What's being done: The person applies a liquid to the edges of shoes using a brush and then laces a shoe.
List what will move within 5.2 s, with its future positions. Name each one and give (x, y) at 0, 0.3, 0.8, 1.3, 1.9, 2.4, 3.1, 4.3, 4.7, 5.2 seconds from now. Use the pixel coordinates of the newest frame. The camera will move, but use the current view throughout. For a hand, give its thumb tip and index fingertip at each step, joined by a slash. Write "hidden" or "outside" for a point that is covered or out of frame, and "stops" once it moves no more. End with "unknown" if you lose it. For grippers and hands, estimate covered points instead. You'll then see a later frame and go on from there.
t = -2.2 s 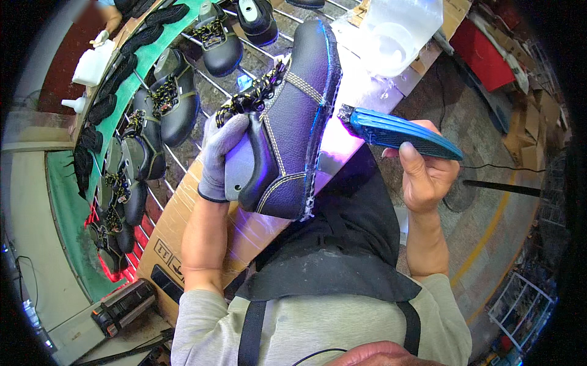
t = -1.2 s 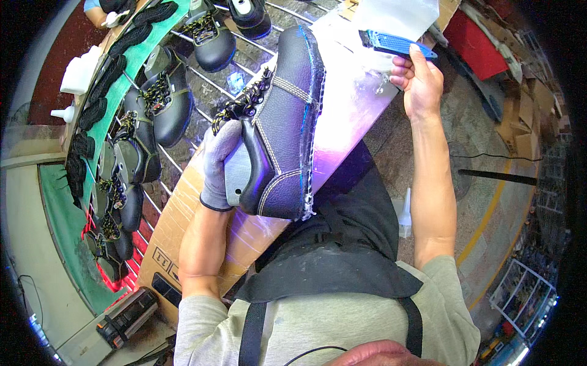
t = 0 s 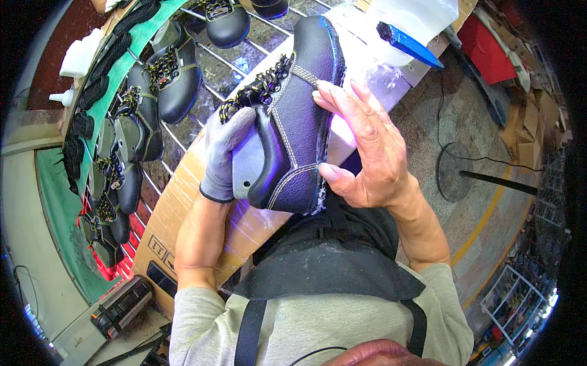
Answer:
black leather shoe with yellow stitching: (292, 124) (285, 126) (265, 3) outside outside outside outside stops
black leather shoe with yellow stitching: (270, 6) (270, 6) hidden hidden hidden (275, 6) outside (157, 75) (254, 128) (197, 79)
left hand: (245, 113)/(267, 95) (230, 118)/(252, 101) outside outside outside outside outside (92, 89)/(180, 27) (232, 138)/(235, 92) (260, 128)/(176, 82)
right hand: (320, 166)/(336, 89) (446, 149)/(429, 105) (351, 99)/(346, 90) (346, 104)/(344, 93) (350, 109)/(351, 96) (361, 95)/(355, 87) (363, 97)/(358, 90) (364, 76)/(359, 71) (258, 195)/(252, 105) (358, 153)/(361, 128)

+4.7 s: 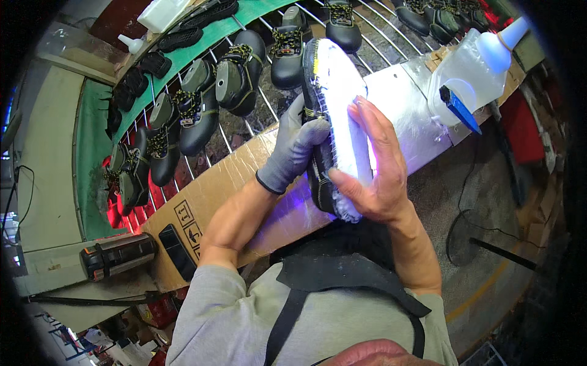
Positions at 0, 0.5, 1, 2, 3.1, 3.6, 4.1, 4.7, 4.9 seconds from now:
black leather shoe with yellow stitching: (336, 128) (311, 71) (288, 99) (331, 114) (336, 146) (321, 151) (314, 158) stops
blue-handled brush: (460, 109) (460, 109) (456, 112) (391, 180) (468, 108) (439, 142) (418, 147) (396, 159) (390, 161)
left hand: (331, 125)/(332, 94) (348, 128)/(301, 64) (311, 149)/(283, 82) (348, 157)/(357, 122) (326, 187)/(317, 130) (292, 170)/(294, 127) (276, 168)/(275, 133) (276, 169)/(280, 131) (279, 168)/(281, 129)
right hand: (334, 176)/(360, 107) (405, 178)/(412, 160) (469, 129)/(458, 131) (392, 189)/(394, 182) (471, 109)/(471, 110) (448, 144)/(441, 138) (415, 155)/(416, 148) (387, 173)/(398, 164) (383, 174)/(393, 165)

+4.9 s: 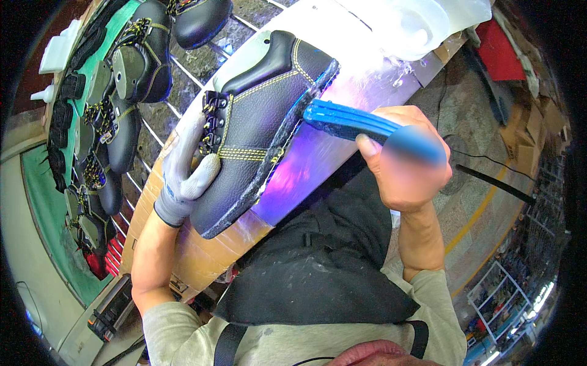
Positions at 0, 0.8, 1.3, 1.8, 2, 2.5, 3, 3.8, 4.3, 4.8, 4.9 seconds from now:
black leather shoe with yellow stitching: (260, 131) (267, 114) (269, 120) (262, 134) (261, 134) (293, 140) (312, 153) (377, 141) (412, 68) (222, 10) (176, 35)
blue-handled brush: (371, 128) (368, 123) (374, 139) (316, 242) (289, 269) (441, 176) (454, 254) (480, 280) (452, 260) (468, 85) (452, 66)
left hand: (215, 160)/(204, 105) (244, 143)/(228, 108) (240, 138)/(227, 89) (241, 145)/(237, 111) (240, 153)/(240, 125) (292, 175)/(304, 102) (298, 187)/(342, 102) (340, 175)/(409, 71) (351, 126)/(397, 7) (172, 28)/outside (109, 80)/(112, 28)
right hand: (359, 135)/(373, 120) (373, 132)/(364, 122) (368, 150)/(371, 139) (312, 240)/(320, 234) (302, 262)/(301, 257) (443, 194)/(437, 175) (442, 278)/(471, 244) (466, 288)/(505, 274) (459, 257)/(476, 280) (467, 91)/(467, 88) (448, 70)/(450, 64)

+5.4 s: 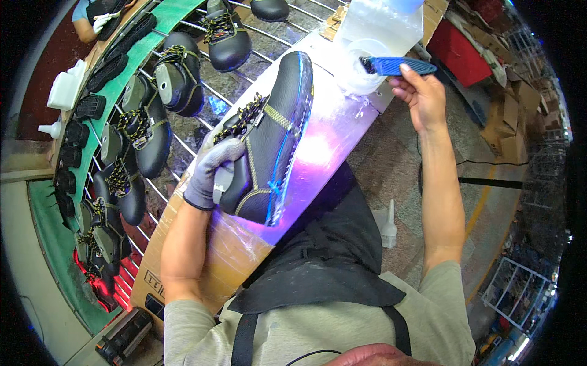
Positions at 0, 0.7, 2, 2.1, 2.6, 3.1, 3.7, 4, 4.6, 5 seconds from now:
black leather shoe with yellow stitching: (271, 142) (279, 172) (266, 174) (265, 175) (265, 180) (259, 184) (251, 167) (255, 172) (241, 168) (246, 158)
blue-handled brush: (398, 66) (398, 107) (352, 191) (359, 177) (318, 235) (298, 255) (333, 190) (357, 209) (353, 250) (365, 253)
left hand: (239, 146)/(254, 115) (226, 192)/(257, 141) (231, 170)/(247, 132) (232, 170)/(246, 133) (233, 174)/(246, 134) (232, 174)/(249, 139) (215, 143)/(251, 133) (213, 144)/(242, 134) (201, 149)/(214, 118) (193, 110)/(220, 112)
right hand: (402, 67)/(394, 67) (405, 107)/(396, 97) (349, 196)/(360, 182) (351, 189)/(362, 176) (320, 227)/(322, 220) (305, 255)/(302, 243) (340, 208)/(341, 190) (354, 225)/(359, 209) (355, 261)/(353, 242) (376, 253)/(366, 249)

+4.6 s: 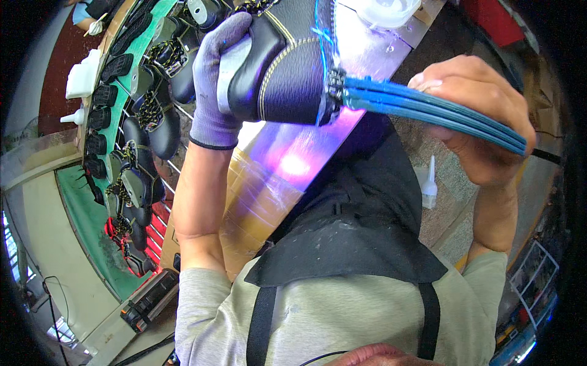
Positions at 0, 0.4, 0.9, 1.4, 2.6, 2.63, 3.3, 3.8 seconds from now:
black leather shoe with yellow stitching: (284, 59) (289, 43) (290, 17) (273, 23) (254, 30) (257, 24) (267, 5) (251, 53)
blue-handled brush: (427, 108) (441, 103) (418, 98) (427, 83) (417, 47) (417, 49) (412, 42) (386, 35)
left hand: (240, 40)/(252, 15) (232, 2)/outside (295, 25)/outside (224, 13)/outside (258, 126)/(202, 82) (258, 123)/(205, 78) (253, 94)/(206, 34) (245, 123)/(201, 71)
right hand: (428, 131)/(426, 88) (450, 120)/(444, 84) (431, 107)/(424, 91) (437, 92)/(442, 69) (434, 51)/(421, 50) (433, 53)/(420, 52) (438, 47)/(423, 50) (412, 51)/(402, 68)

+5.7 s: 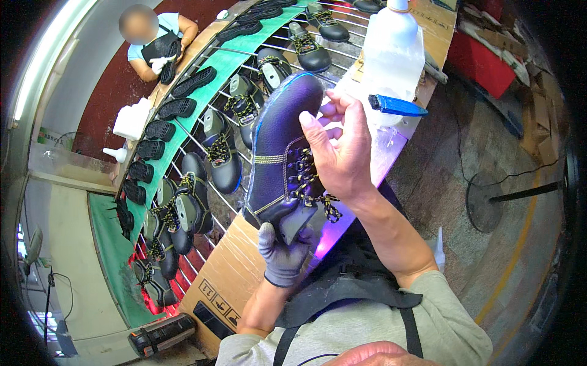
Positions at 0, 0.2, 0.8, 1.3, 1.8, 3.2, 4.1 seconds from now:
black leather shoe with yellow stitching: (284, 160) (283, 164) (277, 171) (276, 175) (272, 181) (278, 193) (267, 200)
left hand: (262, 230)/(282, 199) (269, 240)/(294, 208) (277, 246)/(289, 213) (279, 248)/(302, 215) (270, 248)/(294, 222) (284, 254)/(301, 227) (280, 263)/(295, 232)
right hand: (303, 118)/(326, 95) (292, 119)/(317, 100) (287, 127)/(304, 108) (283, 118)/(298, 114) (280, 123)/(293, 120) (283, 145)/(296, 130) (278, 144)/(281, 142)

